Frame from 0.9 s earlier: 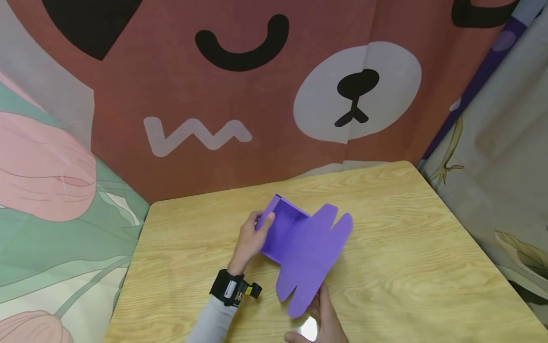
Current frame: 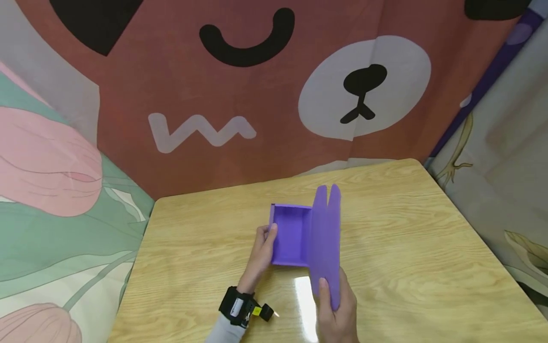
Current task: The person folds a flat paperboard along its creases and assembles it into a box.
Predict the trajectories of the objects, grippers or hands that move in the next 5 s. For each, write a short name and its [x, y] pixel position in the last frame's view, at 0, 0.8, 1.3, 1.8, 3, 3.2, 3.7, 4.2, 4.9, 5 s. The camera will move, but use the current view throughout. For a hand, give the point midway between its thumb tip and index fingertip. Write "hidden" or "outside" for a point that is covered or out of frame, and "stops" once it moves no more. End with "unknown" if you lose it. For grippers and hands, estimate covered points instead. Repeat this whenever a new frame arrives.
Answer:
purple paperboard box: [307, 239] [307, 236] [304, 243] [305, 238] [296, 233] stops
left hand: [276, 226] [274, 239] [278, 239] [281, 225] [258, 218] [263, 217] [264, 220] [264, 222] [267, 228] [268, 229]
right hand: [326, 271] [343, 255] [329, 236] unknown

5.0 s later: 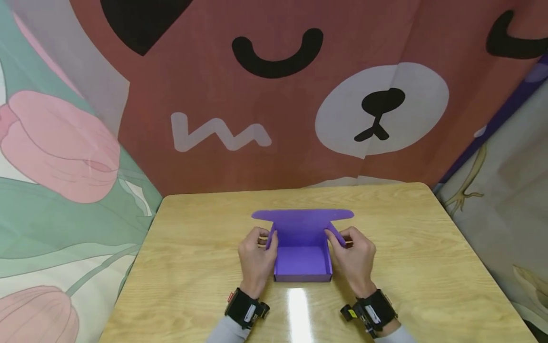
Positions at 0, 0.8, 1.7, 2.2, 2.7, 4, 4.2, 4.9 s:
purple paperboard box: [302, 247] [301, 253] [302, 257] [303, 261] [303, 258] [303, 263] stops
left hand: [275, 236] [273, 243] [277, 239] [279, 246] [276, 254] [282, 271] stops
right hand: [335, 238] [334, 241] [332, 239] [331, 248] [332, 259] [327, 273] stops

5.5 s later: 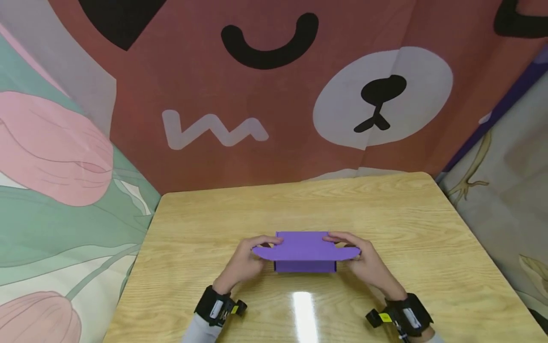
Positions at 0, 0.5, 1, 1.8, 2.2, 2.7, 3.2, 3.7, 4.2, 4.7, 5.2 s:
left hand: [278, 253] [282, 237] [283, 246] [273, 224] [272, 226] [272, 230] [273, 229] [274, 225] [277, 231] [275, 236] [276, 240]
right hand: [336, 247] [326, 244] [326, 242] [333, 222] [333, 223] [334, 225] [333, 226] [331, 232] [331, 233] [328, 236] [328, 239]

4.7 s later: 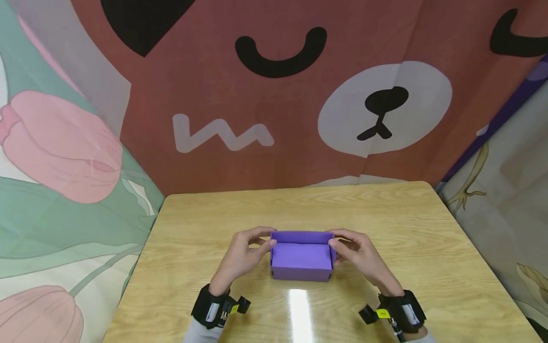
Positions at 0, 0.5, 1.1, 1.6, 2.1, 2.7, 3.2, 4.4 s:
left hand: [279, 238] [280, 242] [280, 250] [280, 260] [280, 264] [280, 267] [280, 269] [287, 255]
right hand: [331, 239] [331, 243] [331, 249] [330, 259] [328, 264] [327, 263] [327, 261] [320, 248]

